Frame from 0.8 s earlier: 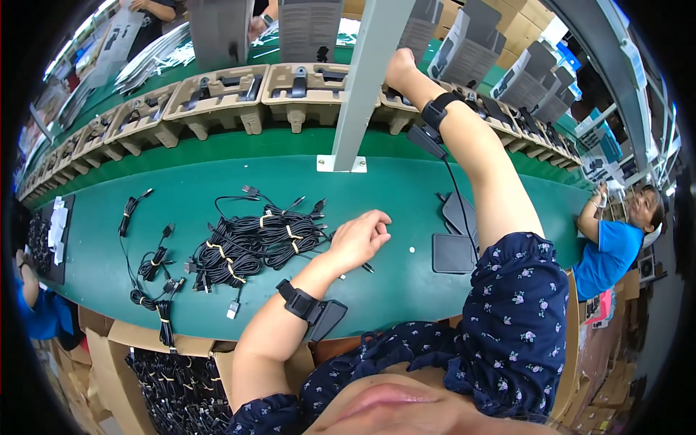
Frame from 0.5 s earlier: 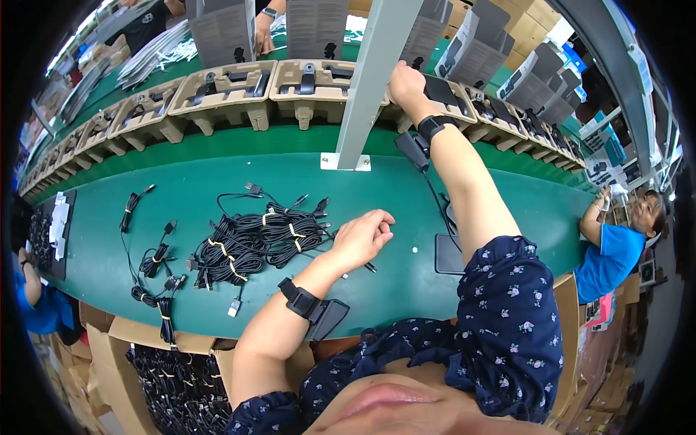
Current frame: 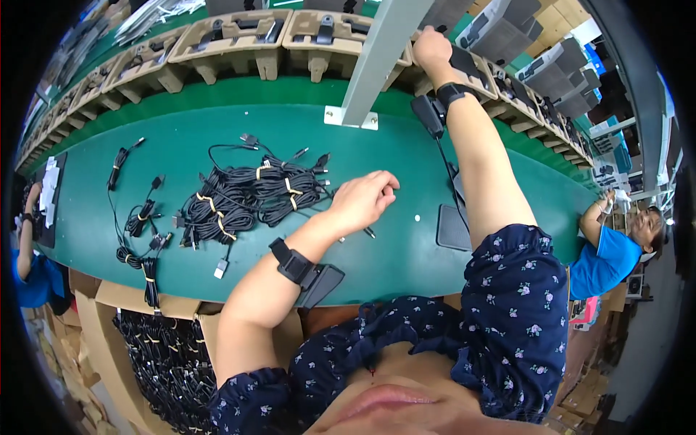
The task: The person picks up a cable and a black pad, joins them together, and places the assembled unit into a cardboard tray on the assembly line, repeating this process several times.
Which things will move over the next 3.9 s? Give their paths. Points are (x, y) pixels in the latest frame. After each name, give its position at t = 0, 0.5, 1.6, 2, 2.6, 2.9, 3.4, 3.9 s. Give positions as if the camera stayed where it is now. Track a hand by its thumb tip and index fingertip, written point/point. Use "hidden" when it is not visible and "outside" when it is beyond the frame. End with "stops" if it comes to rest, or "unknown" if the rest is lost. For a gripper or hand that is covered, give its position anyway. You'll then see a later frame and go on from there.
black square pad: (458, 187) (458, 187) (458, 187) (464, 164) (423, 36) (405, 44) hidden hidden
bundled black USB cable: (434, 32) (433, 51) hidden hidden hidden hidden hidden hidden
left hand: (391, 196)/(394, 186) (348, 154)/(353, 150) (365, 178)/(356, 173) (374, 195)/(374, 190) (370, 201)/(379, 194) (369, 208)/(378, 198) (383, 202)/(388, 195) (408, 228)/(412, 211)
right hand: (421, 35)/(428, 34) (434, 71)/(423, 54) (472, 165)/(481, 144) (468, 156)/(471, 142) (421, 25)/(415, 20) (381, 27)/(363, 18) (397, 74)/(399, 67) (314, 171)/(322, 159)

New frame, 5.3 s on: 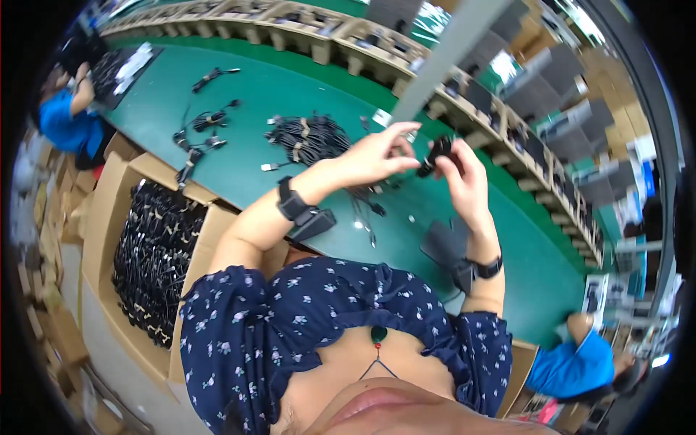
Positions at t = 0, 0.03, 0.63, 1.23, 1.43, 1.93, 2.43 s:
bundled black USB cable: (436, 154) (439, 154) (433, 177) (402, 185) (461, 109) hidden hidden
left hand: (421, 160)/(424, 127) (420, 165)/(423, 140) (423, 164)/(432, 167) (405, 166)/(407, 173) (387, 140)/(388, 136) (392, 157)/(394, 151) (388, 159)/(389, 155)
right hand: (442, 158)/(439, 147) (445, 158)/(439, 146) (448, 182)/(437, 176) (417, 191)/(409, 160) (482, 126)/(484, 111) (480, 92)/(481, 81) (445, 82)/(448, 78)

